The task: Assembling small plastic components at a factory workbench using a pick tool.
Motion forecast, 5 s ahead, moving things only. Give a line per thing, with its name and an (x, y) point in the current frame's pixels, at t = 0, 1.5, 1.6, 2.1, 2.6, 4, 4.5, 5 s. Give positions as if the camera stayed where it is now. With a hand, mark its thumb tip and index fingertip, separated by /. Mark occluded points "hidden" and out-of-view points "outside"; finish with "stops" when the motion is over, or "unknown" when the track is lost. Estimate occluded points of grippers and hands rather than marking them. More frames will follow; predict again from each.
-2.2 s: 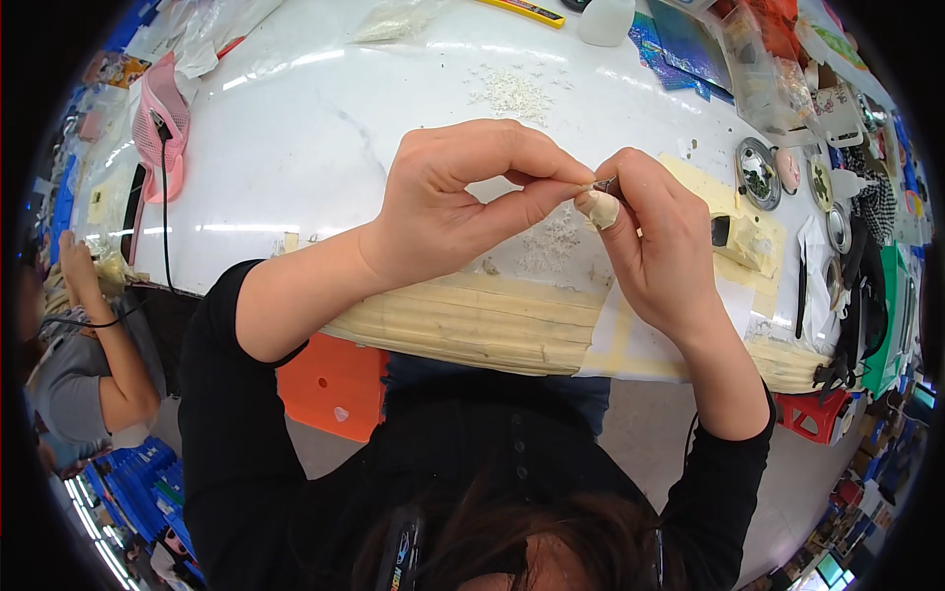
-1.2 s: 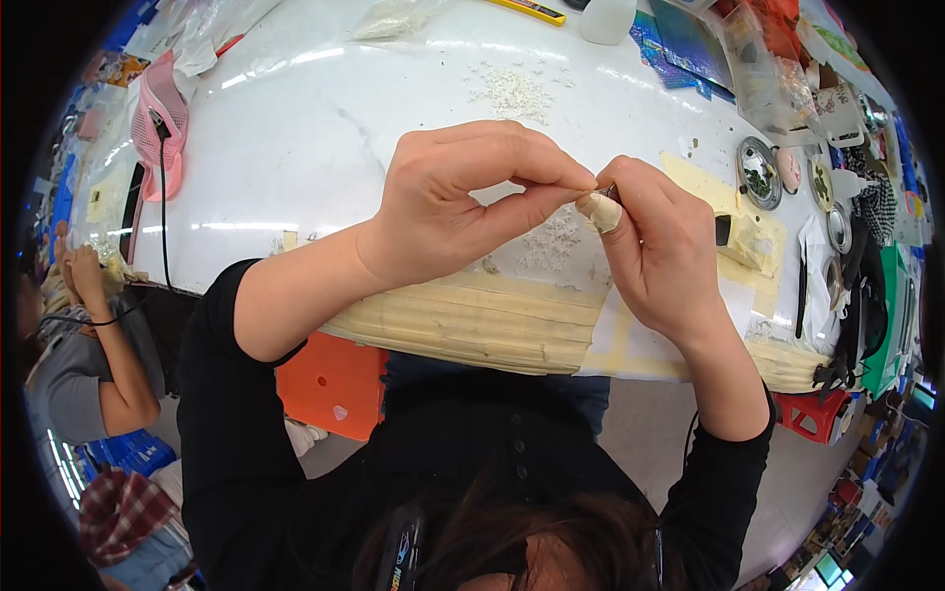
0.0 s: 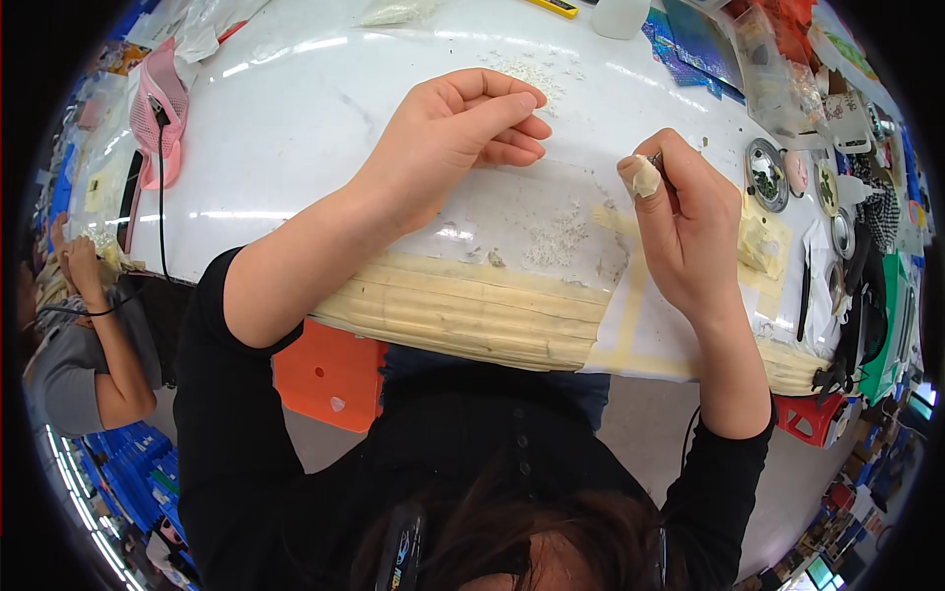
metal pick tool: (657, 163) (657, 192) (657, 192) (663, 197) (661, 197) hidden (614, 180) (613, 178)
tiny white plastic component: hidden (590, 155) (590, 155) (597, 162) (593, 155) (593, 172) stops
left hand: (534, 96)/(543, 105) (579, 156)/(581, 171) (579, 156)/(585, 170) (578, 162)/(596, 161) (580, 168)/(582, 168) (561, 173)/(583, 166) stops
right hand: (609, 162)/(643, 185) (614, 190)/(611, 171) (615, 188)/(610, 169) (623, 185)/(614, 170) (628, 191)/(607, 161) unknown

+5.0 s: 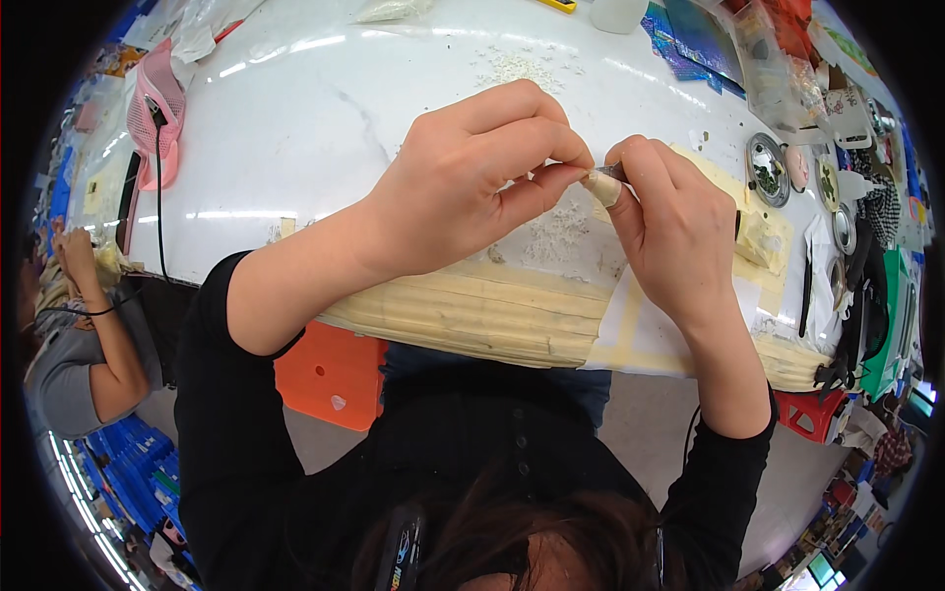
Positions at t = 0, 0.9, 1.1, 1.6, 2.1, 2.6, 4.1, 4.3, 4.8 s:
metal pick tool: (614, 173) (616, 171) (615, 168) (649, 173) (648, 173) (652, 182) (655, 185) (654, 187) (661, 195)
tiny white plastic component: (592, 170) (592, 166) (595, 164) (594, 166) (589, 166) (596, 169) (589, 148) stops
left hand: (557, 168)/(579, 162) (576, 166)/(575, 174) (577, 167)/(579, 170) (578, 173)/(578, 180) (575, 177)/(574, 179) (582, 172)/(582, 176) (579, 149)/(587, 161) (579, 155)/(587, 170) (571, 169)/(579, 157)
right hand: (601, 179)/(624, 175) (593, 183)/(619, 175) (593, 185)/(617, 178) (609, 179)/(611, 178) (601, 174)/(610, 177) (615, 188)/(599, 179) (626, 177)/(600, 145) (624, 178)/(597, 146) (627, 184)/(598, 140)

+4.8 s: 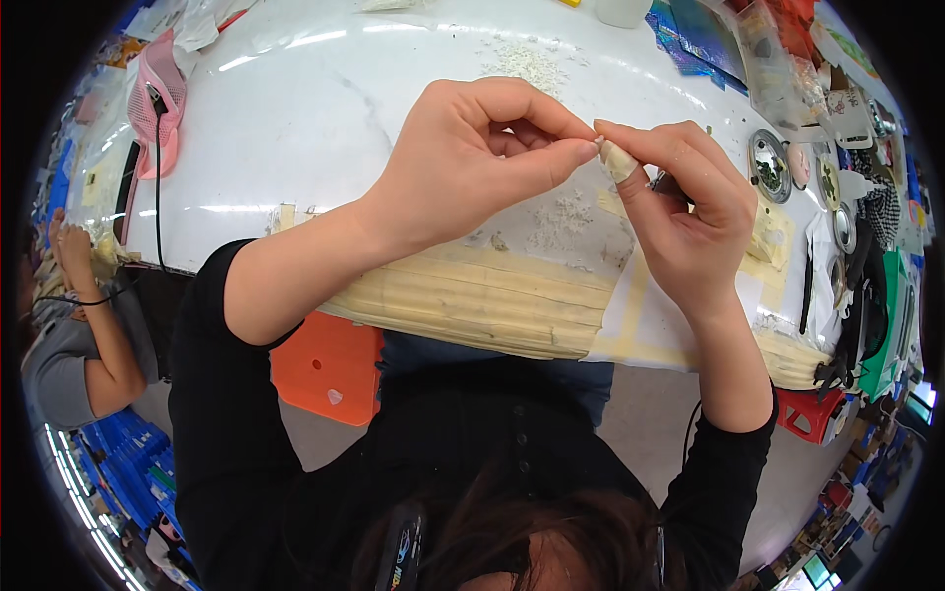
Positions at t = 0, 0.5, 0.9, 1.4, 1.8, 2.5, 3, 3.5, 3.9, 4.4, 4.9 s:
metal pick tool: (666, 185) (638, 194) (636, 168) (628, 160) (628, 161) (630, 175) (637, 177) (651, 162) (651, 166) (652, 172) (652, 160)
tiny white plastic component: (598, 140) (592, 135) (591, 124) (612, 159) (613, 160) (614, 176) (615, 174) (592, 137) (597, 123) (600, 125) (592, 133)
left hand: (577, 156)/(584, 146) (573, 154)/(581, 136) (568, 140)/(578, 124) (578, 160)/(599, 148) (576, 159)/(601, 149) (566, 166)/(603, 165) (573, 169)/(601, 163) (567, 150)/(578, 149) (579, 121)/(603, 142) (580, 117)/(602, 144) (573, 149)/(576, 143)
right hand: (632, 174)/(604, 128) (622, 179)/(598, 125) (606, 184)/(605, 130) (594, 172)/(629, 173) (594, 174)/(626, 172) (602, 184)/(624, 179) (586, 189)/(629, 182) (598, 172)/(641, 178) (597, 172)/(630, 173) (599, 175)/(627, 174) (600, 166)/(624, 166)

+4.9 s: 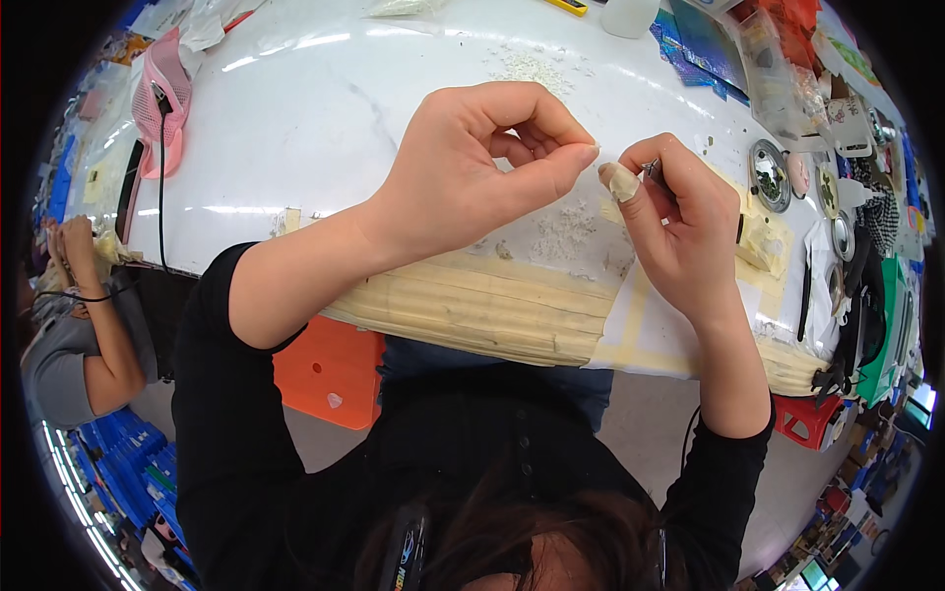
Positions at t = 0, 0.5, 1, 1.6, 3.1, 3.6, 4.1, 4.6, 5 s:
metal pick tool: (654, 171) (651, 171) (655, 171) (659, 171) (645, 183) (672, 190) (669, 188) (653, 181) (650, 191)
tiny white plastic component: (596, 145) (586, 143) (557, 123) hidden hidden hidden hidden hidden hidden
tiny white plastic component: hidden hidden hidden hidden (588, 165) (600, 159) (599, 156) (590, 141) (586, 133)
left hand: (577, 161)/(581, 155) (570, 158)/(566, 154) (549, 131)/(536, 130) (544, 219)/(547, 208) (579, 165)/(588, 132) (586, 157)/(599, 150) (583, 160)/(591, 165) (570, 155)/(568, 150) (567, 145)/(572, 138)

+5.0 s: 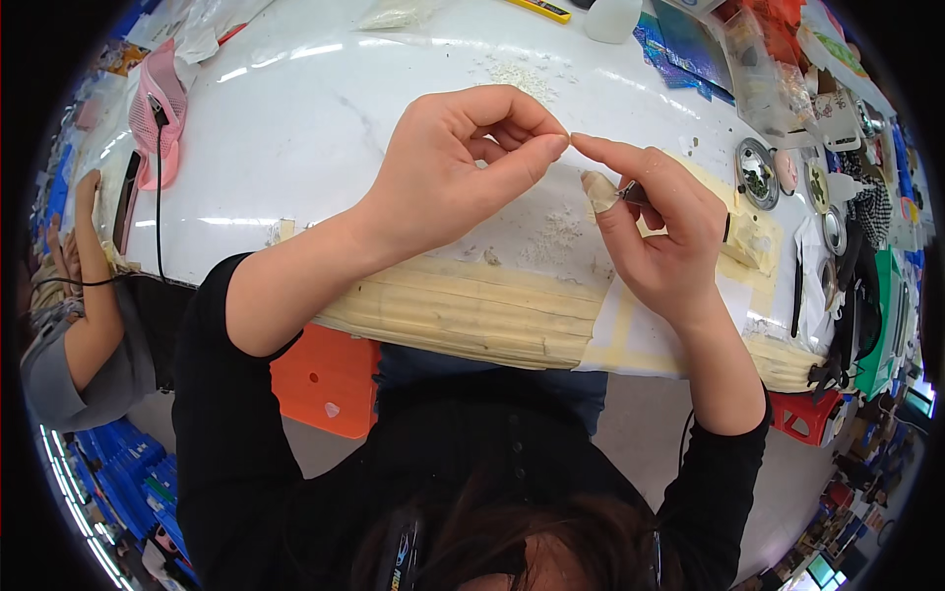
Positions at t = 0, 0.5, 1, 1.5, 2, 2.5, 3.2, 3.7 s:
metal pick tool: (633, 194) (654, 162) (754, 133) (734, 154) (731, 154) (691, 172) (661, 193) (665, 194)
tiny white plastic component: (569, 139) hidden hidden hidden hidden hidden (594, 165) (594, 158)
left hand: (551, 151)/(555, 144) (551, 157)/(557, 146) (549, 136)/(555, 129) (580, 138)/(576, 125) (584, 143)/(580, 128) (579, 133)/(592, 132) (582, 173)/(580, 135) (579, 170)/(579, 148)
right hand: (613, 195)/(580, 144) (611, 162)/(619, 147) (712, 106)/(705, 116) (687, 122)/(687, 129) (683, 124)/(684, 130) (637, 158)/(643, 152) (619, 193)/(610, 171) (616, 186)/(609, 166)

